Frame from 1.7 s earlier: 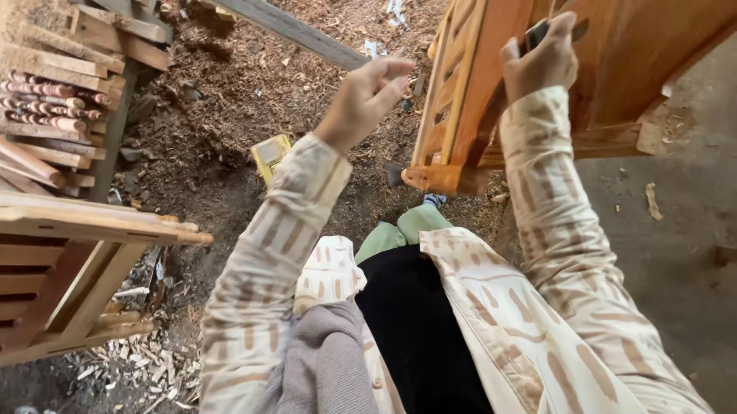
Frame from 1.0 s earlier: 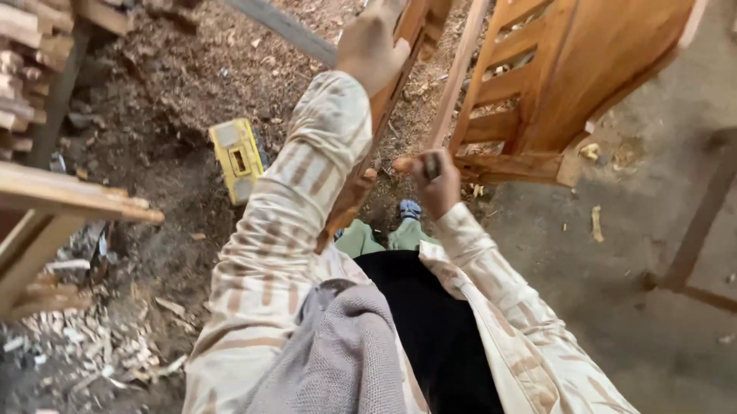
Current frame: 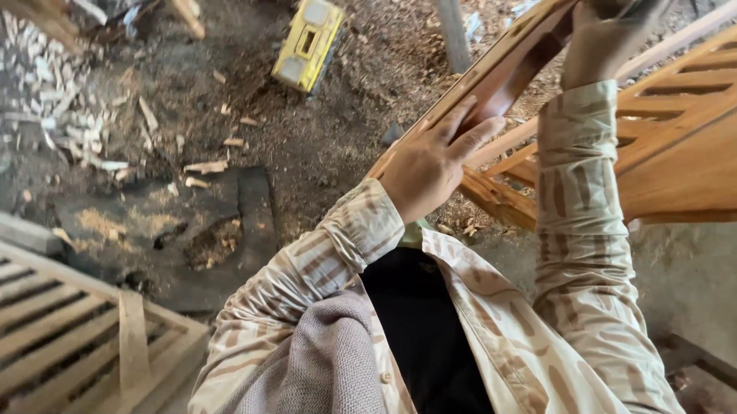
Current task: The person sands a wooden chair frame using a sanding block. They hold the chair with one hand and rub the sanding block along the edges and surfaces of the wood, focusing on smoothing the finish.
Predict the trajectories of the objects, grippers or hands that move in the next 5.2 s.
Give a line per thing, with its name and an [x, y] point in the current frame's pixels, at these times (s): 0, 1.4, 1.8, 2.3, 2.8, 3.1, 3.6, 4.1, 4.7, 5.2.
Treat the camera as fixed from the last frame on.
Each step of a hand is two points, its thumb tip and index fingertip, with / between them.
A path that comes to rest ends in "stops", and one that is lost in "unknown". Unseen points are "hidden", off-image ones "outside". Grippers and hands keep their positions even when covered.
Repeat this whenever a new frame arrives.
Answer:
varnished wooden chair frame panel: [512, 67] [418, 80] [425, 86] [430, 95] [435, 130] [402, 151] [361, 212] [320, 243] [286, 237] [291, 204]
small dark sanding block: [631, 9] hidden [501, 161] [522, 178] [555, 221] [540, 239] [501, 257] [441, 244] [374, 223] hidden
left hand: [459, 150]/[497, 122] [450, 145]/[443, 99] [460, 65]/[457, 0] [506, 79]/[521, 46] [500, 194]/[512, 131] [477, 226]/[468, 179] [418, 274]/[401, 232] [344, 277]/[318, 250] [299, 252]/[270, 235] [246, 217]/[249, 216]

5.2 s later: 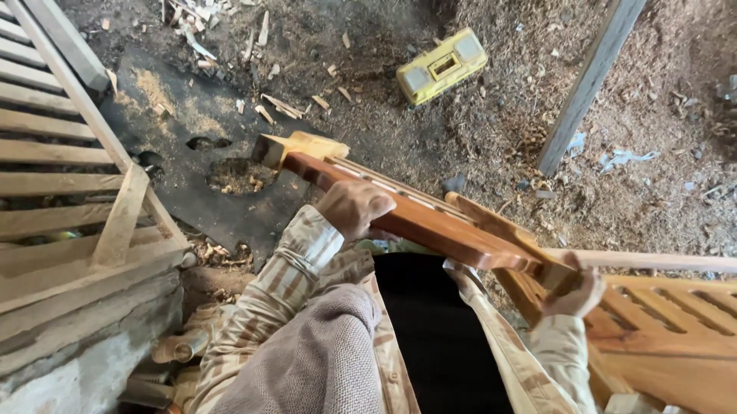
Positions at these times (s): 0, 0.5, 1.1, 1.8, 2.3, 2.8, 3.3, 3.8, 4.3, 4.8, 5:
varnished wooden chair frame panel: [409, 213] [400, 181] [285, 155] [233, 104] [225, 42] [212, 24] [221, 11] outside outside outside outside
small dark sanding block: hidden hidden hidden hidden [425, 40] [463, 70] [492, 88] [505, 98] [409, 81] [282, 65] [260, 60]
left hand: [382, 205]/[387, 207] [349, 178]/[353, 170] [231, 217]/[226, 182] [212, 200]/[185, 151] [205, 121]/[168, 65] [183, 78]/[131, 21] outside outside outside outside outside
right hand: [594, 273]/[592, 269] [582, 231]/[582, 232] [440, 81]/[448, 89] unknown

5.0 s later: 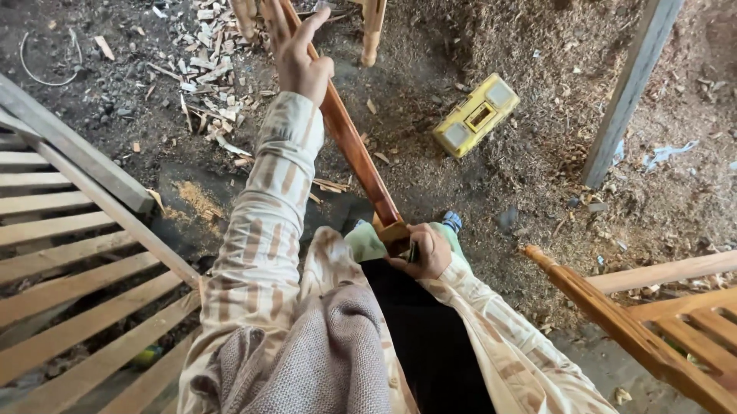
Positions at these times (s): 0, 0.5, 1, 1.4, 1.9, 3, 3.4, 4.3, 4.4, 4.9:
varnished wooden chair frame panel: [337, 121] [288, 90] [253, 56] [228, 1] outside outside outside outside outside outside
small dark sanding block: [413, 251] [402, 195] [388, 101] [376, 11] outside outside outside outside outside outside
left hand: [321, 58]/[325, 3] [239, 17]/[216, 4] [169, 11]/outside outside outside outside outside outside outside outside
right hand: [389, 260]/[413, 239] [371, 199]/[396, 183] [354, 119]/[380, 90] [347, 43]/outside outside outside outside outside outside outside

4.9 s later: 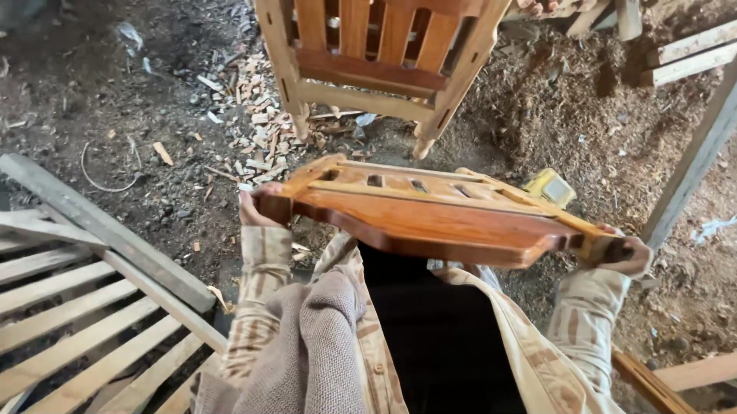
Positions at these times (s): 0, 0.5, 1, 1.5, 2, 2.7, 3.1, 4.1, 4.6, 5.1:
varnished wooden chair frame panel: [432, 215] [375, 189] [393, 150] [396, 148] [392, 143] [393, 149] [392, 151] [391, 156] [393, 158] [386, 165]
small dark sanding block: [617, 251] [547, 203] [548, 160] [554, 177] [551, 171] [559, 147] [559, 154] [544, 155] [542, 145] [551, 154]
left hand: [244, 195]/[270, 193] [195, 171]/[225, 171] [408, 146]/[395, 128] [450, 121]/[430, 134] [439, 107]/[430, 122] [434, 111]/[429, 124] [434, 116]/[427, 127] [434, 122]/[428, 134] [433, 125]/[428, 134] [429, 128]/[423, 139]
right hand: [628, 243]/[624, 238] [560, 198]/[554, 203] [569, 145]/[556, 157] [562, 158]/[565, 162] [555, 151]/[563, 149] [556, 137]/[567, 133] [548, 145]/[567, 144] [534, 152]/[556, 150] [539, 130]/[558, 134] [551, 144]/[560, 151]

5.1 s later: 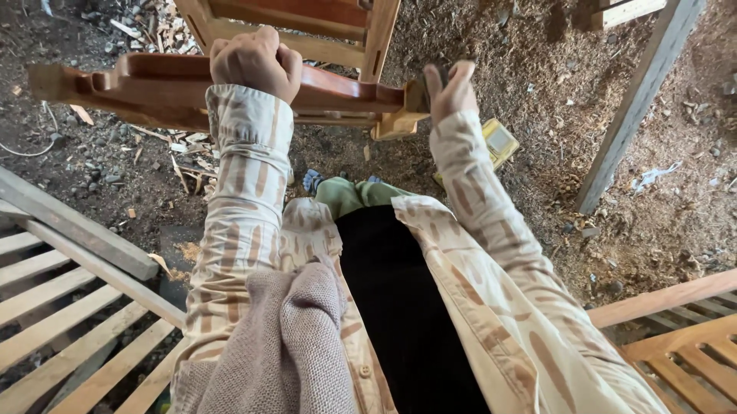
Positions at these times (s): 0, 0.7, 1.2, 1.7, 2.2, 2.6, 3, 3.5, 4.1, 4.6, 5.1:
varnished wooden chair frame panel: [230, 92] [233, 95] [229, 97] [232, 94] [228, 93] [231, 92] [230, 87] [236, 83] [233, 81] [252, 76] [247, 65]
small dark sanding block: [435, 82] [424, 93] [431, 80] [428, 88] [431, 104] [425, 95] [433, 103] [410, 121] [450, 114] [431, 96] [425, 92]
left hand: [278, 46]/[273, 60] [280, 54]/[277, 61] [279, 55]/[277, 69] [280, 53]/[277, 62] [278, 56]/[276, 69] [279, 52]/[275, 63] [277, 46]/[274, 59] [277, 41]/[275, 52] [276, 38]/[274, 50] [274, 33]/[274, 49] [321, 41]/[278, 46]
right hand: [432, 69]/[446, 79] [412, 79]/[449, 77] [419, 66]/[453, 68] [412, 85]/[444, 82] [411, 104]/[446, 95] [404, 106]/[442, 88] [409, 113]/[446, 97] [394, 133]/[399, 127] [454, 101]/[452, 101] [424, 99]/[442, 89] [424, 80]/[432, 82]

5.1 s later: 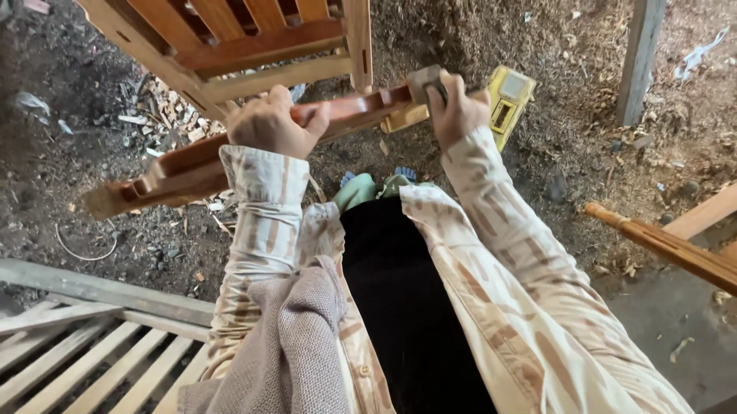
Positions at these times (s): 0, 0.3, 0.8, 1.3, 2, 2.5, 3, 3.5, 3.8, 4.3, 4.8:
varnished wooden chair frame panel: [271, 144] [262, 132] [254, 131] [253, 133] [257, 140] [255, 142] [255, 152] [259, 158] [256, 160] stops
small dark sanding block: [435, 91] [421, 59] [424, 83] [448, 102] [428, 77] [415, 96] [414, 92] [412, 82] [423, 113] [432, 135] [413, 76]
left hand: [327, 95]/[290, 115] [322, 93]/[287, 108] [318, 90]/[284, 108] [320, 99]/[285, 104] [325, 128]/[295, 114] [319, 130]/[297, 110] [323, 132]/[298, 124] [331, 145]/[301, 128] [332, 146]/[305, 130] [328, 142]/[306, 124] [329, 143]/[306, 119]
right hand: [430, 81]/[439, 79] [420, 58]/[431, 54] [423, 74]/[434, 68] [436, 92]/[449, 87] [425, 71]/[437, 61] [410, 100]/[420, 102] [417, 92]/[419, 97] [414, 86]/[419, 91] [419, 112]/[427, 118] [428, 126]/[435, 134] [411, 79]/[418, 84]

